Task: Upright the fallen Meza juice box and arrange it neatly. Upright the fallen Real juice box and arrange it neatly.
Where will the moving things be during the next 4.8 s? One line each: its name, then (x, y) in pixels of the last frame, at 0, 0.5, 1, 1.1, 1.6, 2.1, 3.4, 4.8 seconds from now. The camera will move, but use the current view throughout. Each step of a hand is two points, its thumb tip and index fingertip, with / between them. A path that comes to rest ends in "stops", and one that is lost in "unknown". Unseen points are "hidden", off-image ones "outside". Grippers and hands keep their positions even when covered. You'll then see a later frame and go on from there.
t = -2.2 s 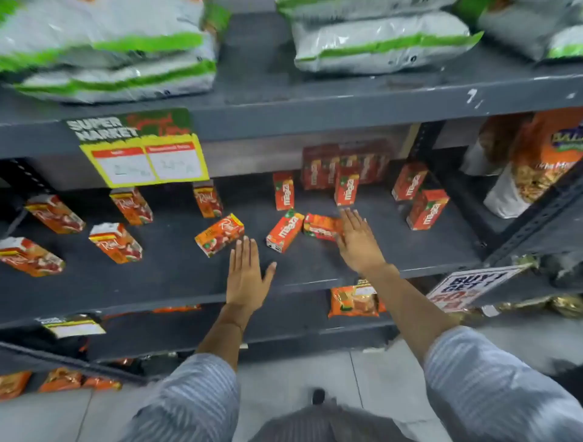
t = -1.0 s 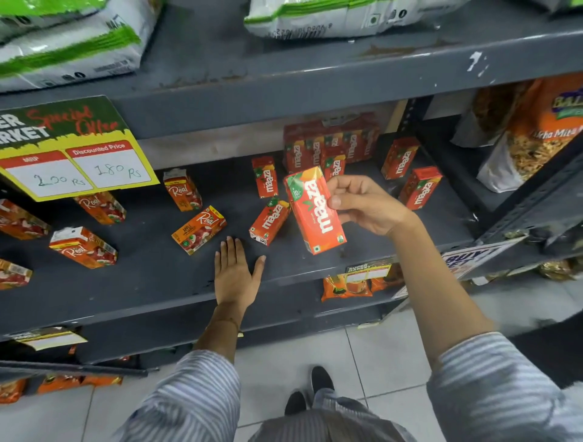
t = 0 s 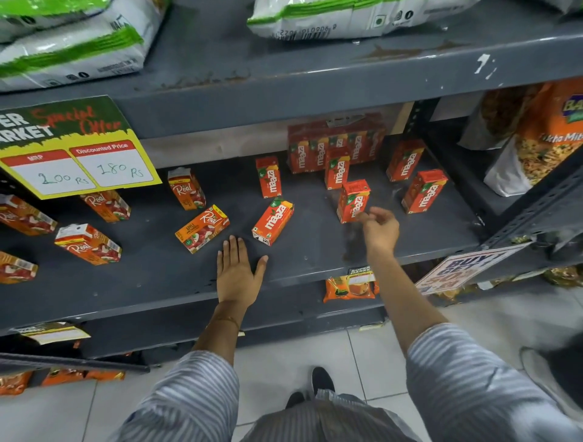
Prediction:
red Maaza juice box: (272, 221) (275, 217) (272, 221) (271, 224) (268, 219) (264, 202) (278, 213) (278, 213)
left hand: (263, 256)/(236, 237) (244, 268)/(221, 245) (242, 268)/(219, 246) (243, 269)/(221, 246) (242, 267)/(220, 245) (243, 268)/(221, 245) (173, 290)/(162, 262) (149, 289)/(138, 263)
right hand: (358, 217)/(367, 212) (255, 219)/(279, 228) (263, 235)/(294, 221) (261, 226)/(286, 223) (276, 220)/(273, 219) (269, 206)/(271, 199) (237, 245)/(243, 249) (189, 243)/(217, 227)

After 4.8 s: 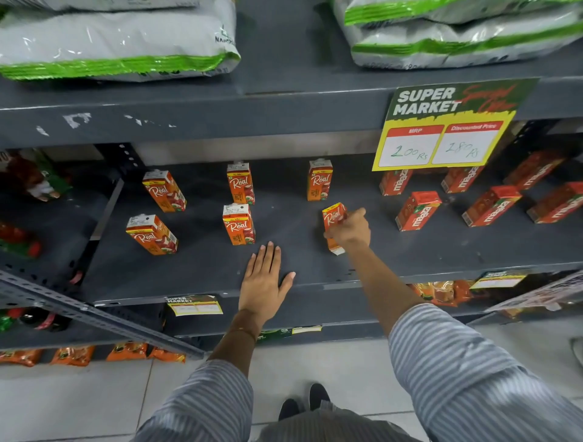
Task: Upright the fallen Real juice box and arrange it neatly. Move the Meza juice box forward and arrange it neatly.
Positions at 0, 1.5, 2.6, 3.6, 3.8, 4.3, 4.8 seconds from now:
orange Real juice box: (335, 228) (323, 218) (325, 216) (325, 218) (325, 218) (325, 219) (320, 219)
left hand: (291, 272)/(276, 247) (291, 272)/(276, 244) (256, 237)/(232, 239) (193, 254)/(147, 264) (180, 247)/(145, 252) (179, 248)/(151, 255) (323, 272)/(304, 257)
right hand: (326, 232)/(350, 219) (328, 231)/(331, 213) (309, 230)/(330, 229) (314, 239)/(333, 229) (314, 240)/(332, 230) (315, 241)/(332, 230) (416, 261)/(425, 254)

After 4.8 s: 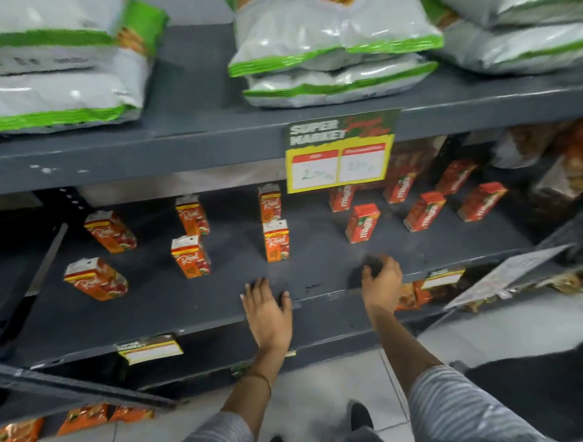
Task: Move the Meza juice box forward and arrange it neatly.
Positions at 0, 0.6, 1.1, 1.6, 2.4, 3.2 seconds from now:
left hand: (284, 292)/(264, 280) (384, 239)/(348, 235) (372, 233)/(349, 236) (372, 235)/(350, 236) (373, 234)/(349, 235) (373, 241)/(345, 237)
right hand: (369, 270)/(377, 262) (418, 228)/(431, 223) (413, 224)/(427, 223) (410, 226)/(427, 223) (410, 226)/(426, 221) (472, 217)/(502, 217)

